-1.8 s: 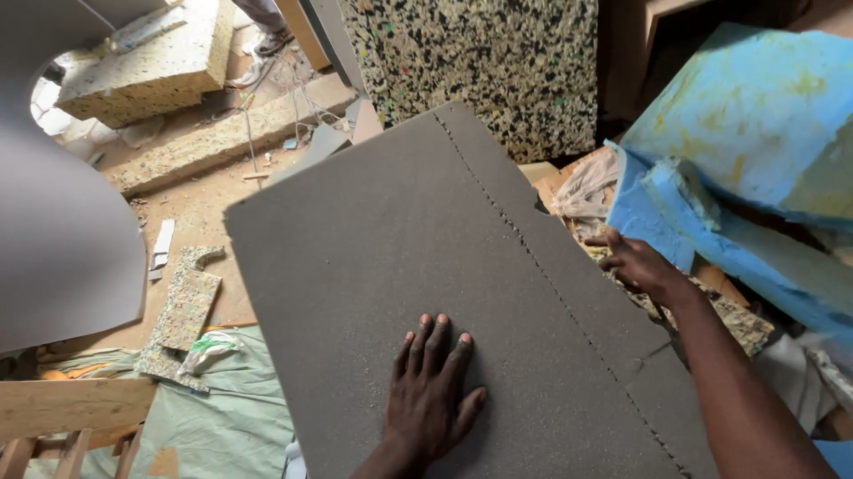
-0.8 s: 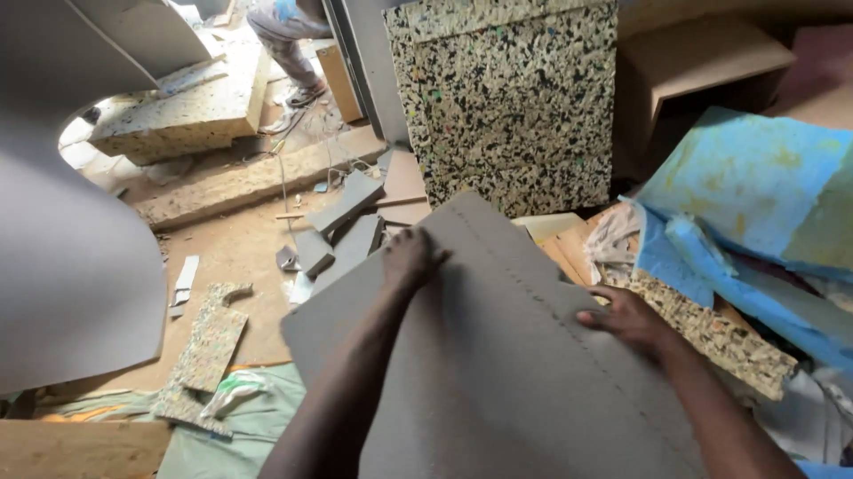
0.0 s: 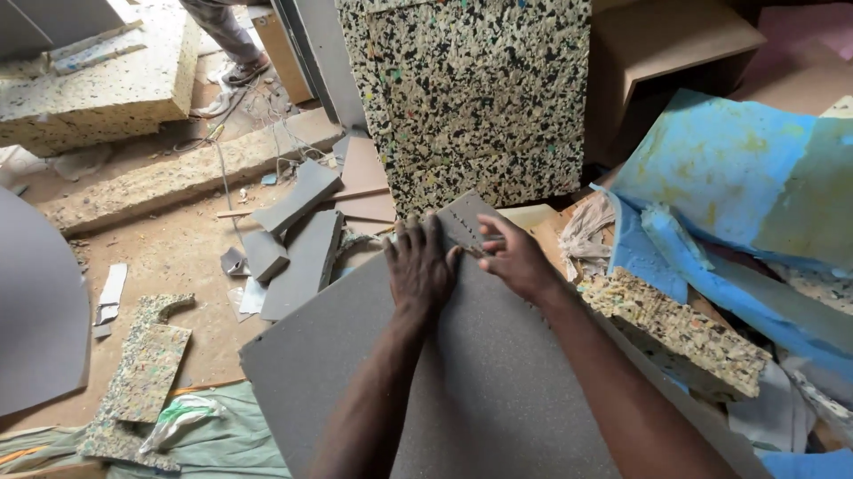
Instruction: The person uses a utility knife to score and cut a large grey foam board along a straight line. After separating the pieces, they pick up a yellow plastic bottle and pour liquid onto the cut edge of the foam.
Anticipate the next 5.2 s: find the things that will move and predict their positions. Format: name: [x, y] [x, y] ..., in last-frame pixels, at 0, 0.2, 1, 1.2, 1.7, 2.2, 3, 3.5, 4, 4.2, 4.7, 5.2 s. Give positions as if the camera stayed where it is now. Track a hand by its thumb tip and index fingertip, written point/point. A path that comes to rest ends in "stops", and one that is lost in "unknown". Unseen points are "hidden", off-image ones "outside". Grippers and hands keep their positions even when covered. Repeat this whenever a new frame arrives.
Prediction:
thin metal hacksaw blade: [477, 253] [521, 285] [543, 297] [544, 296] [543, 290] [543, 290] [518, 318] [512, 282] [566, 303] [554, 287] [490, 255] [455, 211]
right hand: [479, 266]/[477, 219] [536, 312]/[533, 275] [551, 310]/[549, 303] [550, 312]/[554, 305] [554, 310]/[559, 304] [552, 310]/[556, 304] [501, 245]/[472, 247] [577, 236]/[570, 239] [635, 303]/[619, 303] [629, 309]/[608, 297] [529, 295]/[521, 277] [487, 249]/[473, 227]

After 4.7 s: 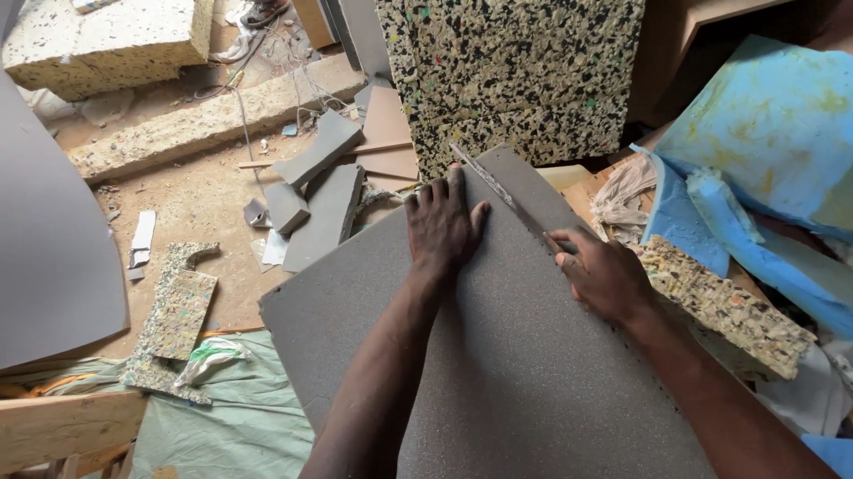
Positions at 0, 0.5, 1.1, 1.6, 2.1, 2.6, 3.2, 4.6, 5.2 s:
large grey foam board: [500, 346] [497, 346] [500, 360] [498, 363] [499, 361] [500, 358] [506, 367] [541, 403] [541, 395]
thin metal hacksaw blade: [520, 213] [485, 163] [556, 250] [516, 209] [498, 189] [533, 232] [565, 270] [546, 249] [598, 301]
left hand: [486, 202]/[456, 166] [483, 202]/[462, 167] [482, 203]/[461, 167] [482, 200]/[461, 167] [480, 202]/[459, 168] [480, 200]/[460, 167] [484, 202]/[461, 169] [556, 316]/[521, 270] [560, 321]/[526, 274]
right hand: [560, 257]/[552, 238] [517, 207]/[504, 182] [597, 294]/[577, 264] [551, 245]/[535, 234] [515, 206]/[509, 209] [557, 262]/[545, 249] [598, 314]/[580, 288] [582, 286]/[562, 261] [645, 349]/[614, 317]

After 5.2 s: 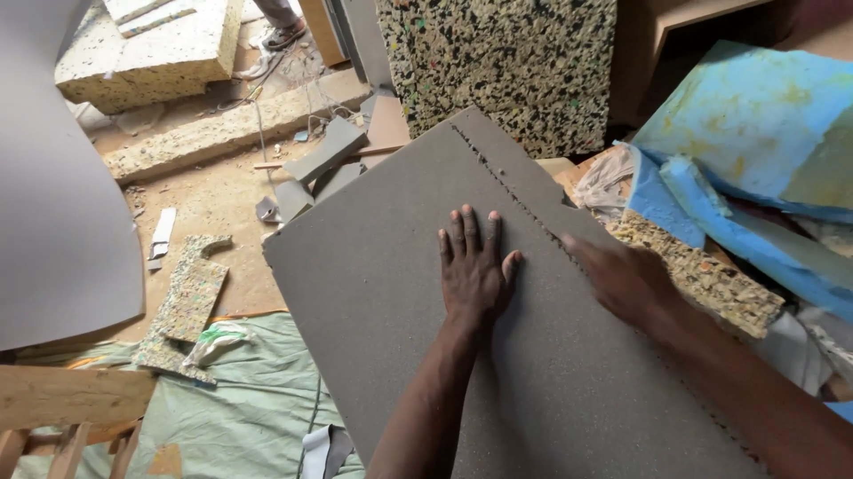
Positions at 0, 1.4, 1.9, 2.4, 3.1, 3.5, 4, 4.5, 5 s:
large grey foam board: [507, 319] [516, 328] [527, 341] [545, 371] [604, 374] [650, 403] [625, 411] [656, 438] [674, 468]
thin metal hacksaw blade: [557, 238] [609, 302] [634, 331] [677, 371] [677, 371] [742, 338] [697, 298] [767, 365] [792, 392]
left hand: [521, 248]/[494, 215] [501, 250]/[482, 217] [497, 247]/[479, 214] [502, 249]/[485, 216] [681, 319]/[647, 273] [677, 384]/[624, 336] [651, 381]/[630, 345] [645, 383]/[625, 346] [642, 384]/[631, 349]
right hand: [597, 274]/[572, 252] [670, 345]/[627, 306] [691, 383]/[651, 345] [750, 375]/[751, 362] [794, 371]/[784, 362] [741, 378]/[741, 339] [720, 313]/[696, 292] [828, 428]/[796, 382] [835, 431]/[792, 393]

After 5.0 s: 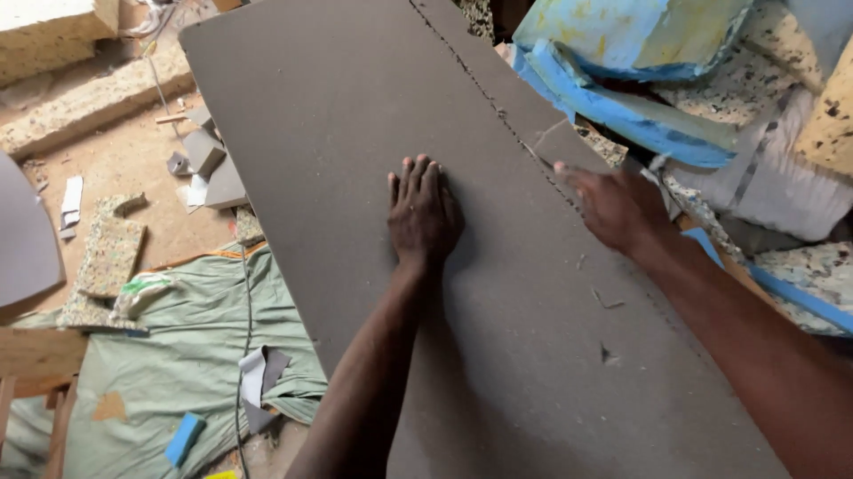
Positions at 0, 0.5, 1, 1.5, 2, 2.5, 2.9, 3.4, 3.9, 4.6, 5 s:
large grey foam board: [480, 259] [500, 297] [499, 290] [500, 290] [501, 286] [504, 291] [501, 295] [512, 291] [522, 308] [538, 340] [554, 447]
thin metal hacksaw blade: [545, 164] [541, 167] [561, 195] [530, 160] [580, 208] [646, 280] [597, 231] [626, 262] [708, 350] [753, 402] [794, 471]
left hand: [445, 192]/[435, 166] [443, 279]/[412, 247] [445, 281]/[414, 247] [444, 280]/[414, 247] [444, 278]/[414, 246] [440, 279]/[413, 246] [440, 275]/[413, 243] [437, 274]/[409, 243] [436, 274]/[409, 240] [451, 303]/[423, 269] [766, 454]/[708, 396]
right hand: [585, 193]/[564, 178] [572, 197]/[554, 170] [609, 224]/[586, 207] [553, 174]/[536, 162] [615, 244]/[596, 221] [697, 332]/[664, 283] [626, 249]/[605, 234] [657, 302]/[637, 274] [765, 413]/[728, 360] [795, 445]/[758, 389] outside/[763, 438]

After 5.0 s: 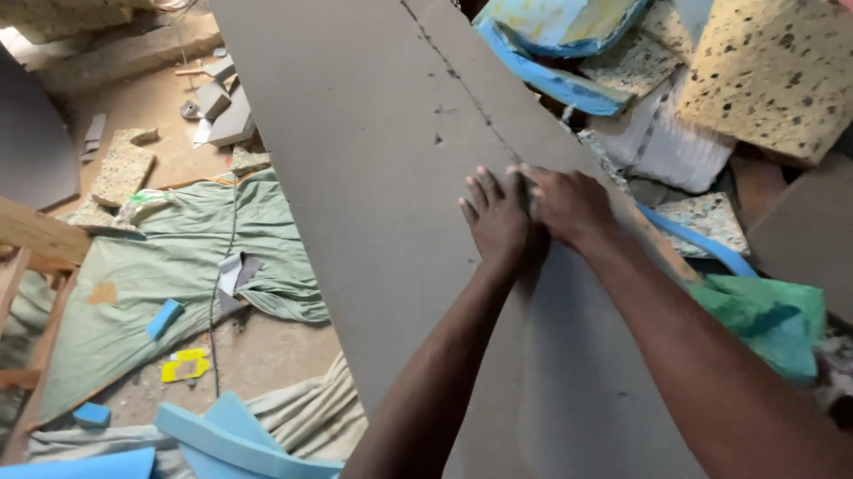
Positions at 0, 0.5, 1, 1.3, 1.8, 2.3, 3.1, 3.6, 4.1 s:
large grey foam board: [413, 206] [425, 218] [422, 210] [431, 212] [434, 212] [434, 211] [430, 204] [432, 209] [481, 243]
thin metal hacksaw blade: [516, 162] [540, 202] [521, 181] [578, 245] [587, 250] [563, 234] [668, 383] [639, 352] [690, 354]
left hand: [535, 201]/[510, 174] [504, 219]/[473, 194] [503, 222]/[475, 193] [506, 220]/[477, 193] [504, 220]/[476, 194] [502, 219]/[474, 195] [499, 223]/[474, 193] [494, 221]/[470, 192] [643, 323]/[601, 284]
right hand: [534, 192]/[521, 173] [576, 248]/[555, 222] [549, 205]/[531, 191] [622, 292]/[596, 270] [634, 294]/[607, 276] [596, 274]/[573, 248] [687, 474]/[682, 396] [698, 423]/[649, 361] [739, 400]/[700, 374]

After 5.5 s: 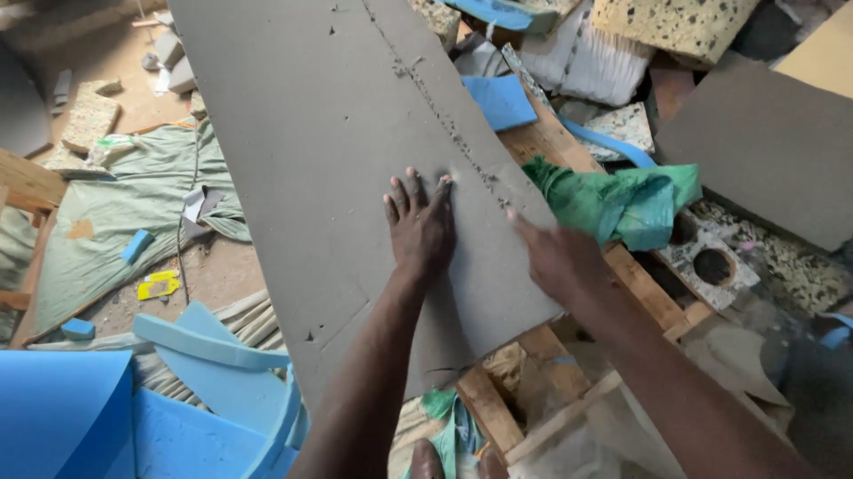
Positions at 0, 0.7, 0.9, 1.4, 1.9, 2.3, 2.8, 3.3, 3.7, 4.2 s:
large grey foam board: [346, 140] [357, 143] [357, 138] [356, 135] [358, 140] [354, 136] [344, 131] [344, 115] [340, 120] [326, 104]
thin metal hacksaw blade: [507, 208] [581, 316] [573, 305] [565, 308] [565, 331] [629, 263] [525, 145] [503, 129] [460, 145] [416, 88]
left hand: [444, 205]/[446, 179] [445, 196]/[441, 177] [441, 197]/[441, 175] [440, 202]/[439, 177] [439, 202]/[438, 178] [438, 205]/[439, 180] [443, 208]/[437, 181] [438, 213]/[433, 185] [437, 190]/[425, 178] [404, 157]/[385, 133]
right hand: [527, 241]/[521, 234] [630, 374]/[600, 326] [620, 351]/[589, 310] [596, 342]/[576, 300] [595, 373]/[575, 332] [666, 353]/[659, 305] [517, 216]/[541, 201] [529, 222]/[536, 174] [487, 202]/[485, 178] [441, 121]/[430, 106]

